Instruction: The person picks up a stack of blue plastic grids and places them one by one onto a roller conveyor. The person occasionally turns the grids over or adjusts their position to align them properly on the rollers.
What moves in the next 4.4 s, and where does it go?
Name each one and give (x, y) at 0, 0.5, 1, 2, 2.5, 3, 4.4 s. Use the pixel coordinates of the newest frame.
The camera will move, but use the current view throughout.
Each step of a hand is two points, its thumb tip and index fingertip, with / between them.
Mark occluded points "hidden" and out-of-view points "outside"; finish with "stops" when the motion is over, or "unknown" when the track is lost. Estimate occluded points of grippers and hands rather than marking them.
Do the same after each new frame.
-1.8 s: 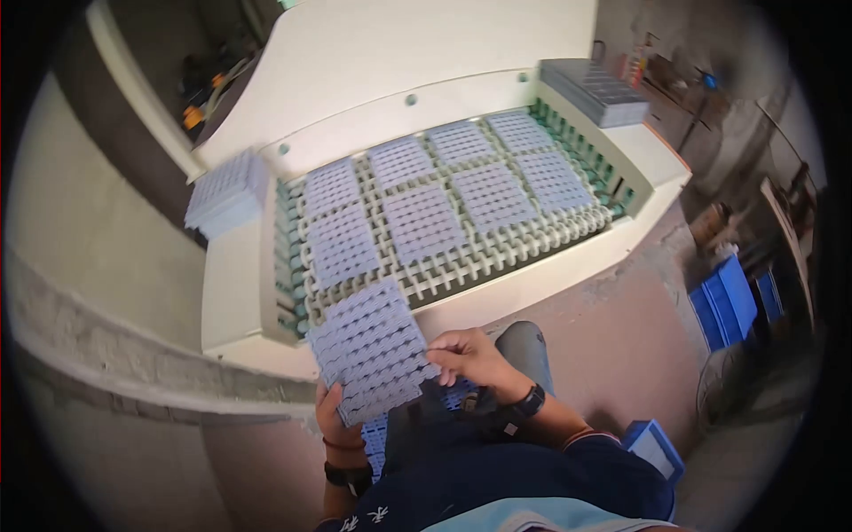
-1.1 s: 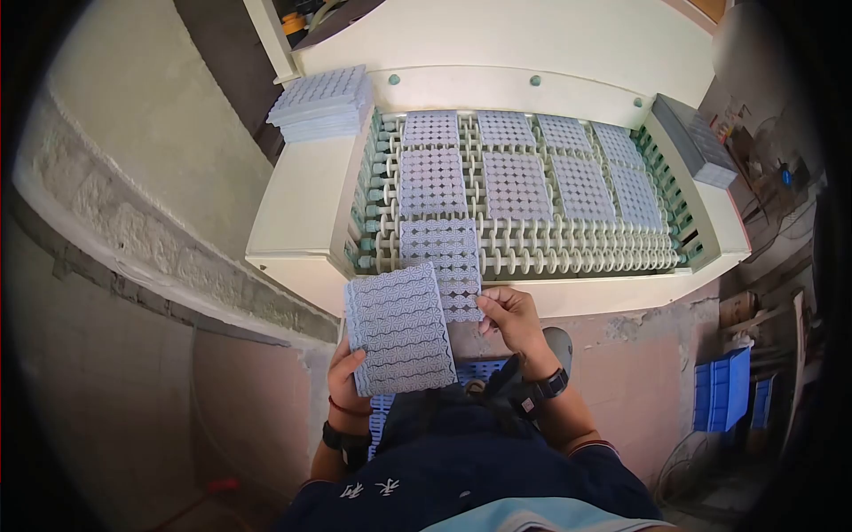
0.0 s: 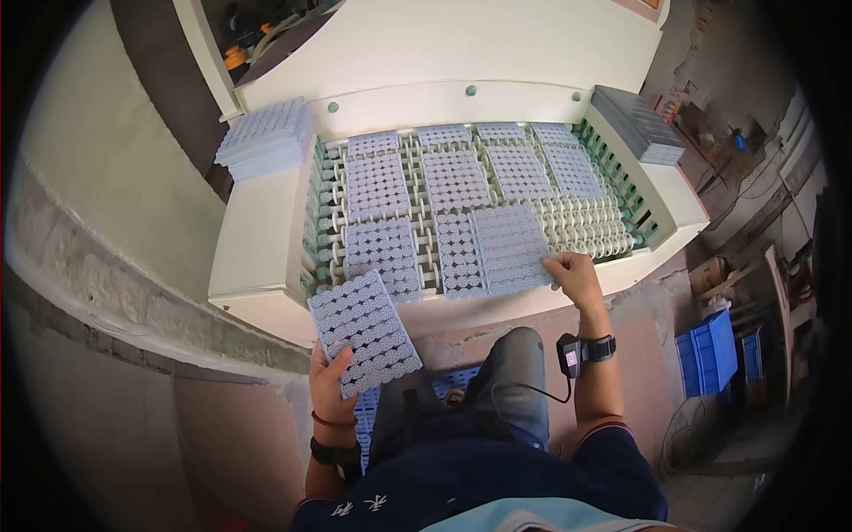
stack of blue plastic grids: (363, 334) (372, 337) (386, 336) (388, 328) (382, 332) (363, 342) (403, 317)
blue plastic grid: (509, 249) (507, 137) stops
blue plastic grid: (515, 247) (601, 229) (588, 203) stops
blue plastic grid: hidden hidden hidden hidden (396, 319) (417, 290) (403, 187)
left hand: (350, 350)/(343, 322) (357, 355)/(351, 323) (366, 360)/(361, 325) (365, 355)/(368, 330) (360, 358)/(364, 332) (320, 358)/(341, 340) (378, 332)/(387, 313)
right hand: (544, 262)/(546, 269) (627, 246)/(634, 246) (428, 357)/(424, 353) (437, 345)/(439, 348) (448, 341)/(450, 346) (463, 310)/(463, 318) (568, 256)/(566, 262)

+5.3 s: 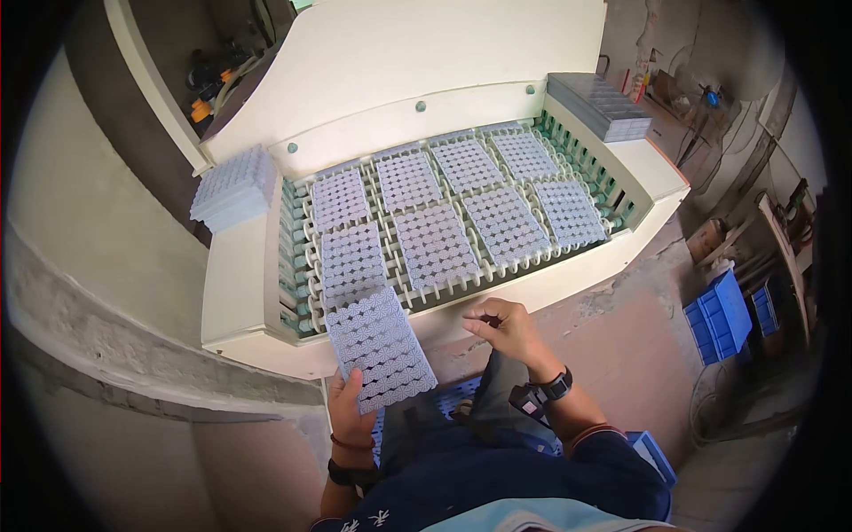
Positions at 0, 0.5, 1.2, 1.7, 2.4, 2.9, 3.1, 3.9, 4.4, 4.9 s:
stack of blue plastic grids: (379, 350) (380, 353) (388, 342) (389, 332) hidden hidden hidden hidden hidden hidden
blue plastic grid: hidden hidden hidden hidden (359, 298) (354, 289) (351, 288) (354, 250) stops
blue plastic grid: hidden hidden hidden hidden (507, 255) (510, 223) stops
blue plastic grid: hidden hidden hidden hidden (538, 247) (576, 227) (573, 221) (578, 203) stops
left hand: (356, 368)/(363, 349) (354, 372)/(362, 352) (359, 364)/(371, 345) (366, 354)/(373, 338) (363, 324)/(339, 304) (364, 324)/(338, 300) (349, 320)/(325, 284) (256, 175)/(242, 173) (211, 182)/(193, 184) (210, 202)/(214, 206)
right hand: (470, 323)/(472, 314) (507, 271)/(520, 250) (463, 320)/(465, 317) (444, 344)/(445, 347) (577, 264)/(577, 270) (625, 238)/(627, 239) (584, 235)/(593, 222) (634, 192)/(642, 180) stops

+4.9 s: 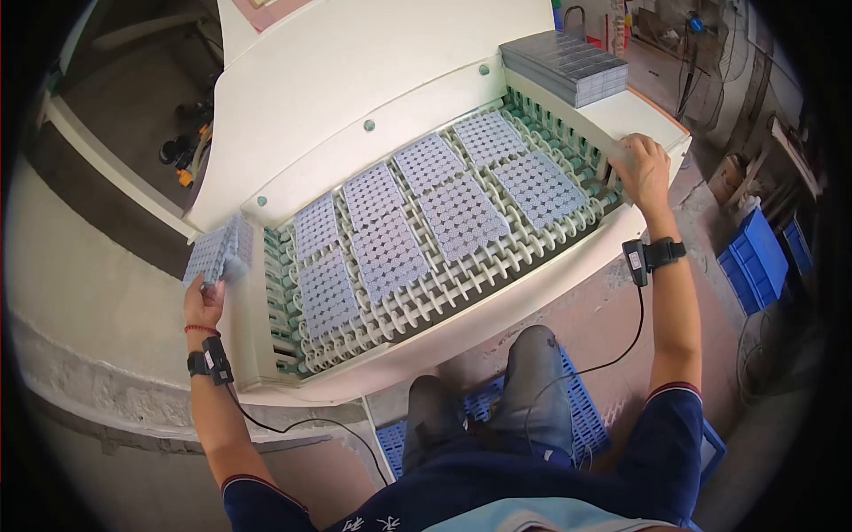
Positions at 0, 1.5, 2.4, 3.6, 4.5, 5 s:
stack of blue plastic grids: (213, 253) (372, 381) (339, 413) (331, 413) (334, 420) (346, 415)
blue plastic grid: hidden hidden (353, 332) (271, 324) stops
blue plastic grid: hidden hidden hidden (318, 325) (300, 292) (300, 292)
blue plastic grid: hidden hidden hidden (333, 315) (352, 259) (352, 259)
blue plastic grid: hidden hidden hidden (332, 318) (463, 235) (400, 243)
left hand: (199, 273)/(206, 274) (360, 405)/(371, 385) (323, 439)/(333, 411) (332, 432)/(332, 407) (336, 438)/(342, 407) (333, 445)/(341, 412)
right hand: (619, 161)/(626, 143) (406, 385)/(403, 368) (440, 306)/(443, 313) (430, 265)/(442, 272) (508, 225)/(503, 202) (473, 256)/(475, 229)

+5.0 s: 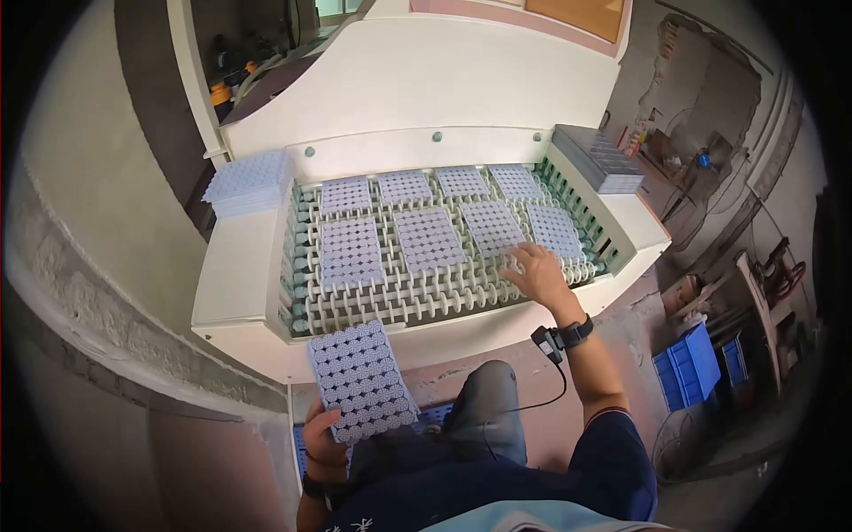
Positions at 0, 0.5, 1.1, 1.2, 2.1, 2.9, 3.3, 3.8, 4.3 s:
stack of blue plastic grids: (361, 380) (373, 368) (353, 386) (354, 390) (369, 362) (370, 380) (382, 372) (369, 375) (378, 375)
blue plastic grid: hidden hidden (422, 304) (388, 311) (341, 281) stops
blue plastic grid: hidden hidden (421, 306) (381, 314) (397, 275) stops
left hand: (334, 411)/(349, 379) (358, 397)/(364, 374) (321, 420)/(338, 385) (323, 425)/(337, 389) (354, 397)/(356, 367) (339, 412)/(355, 379) (357, 405)/(367, 377) (355, 406)/(357, 377) (364, 406)/(367, 380)
right hand: (506, 270)/(514, 251) (421, 376)/(418, 375) (481, 321)/(480, 327) (450, 326)/(450, 331) (453, 321)/(456, 313) (571, 254)/(574, 260) (534, 290)/(534, 289) (426, 378)/(422, 383) (429, 380)/(427, 386)

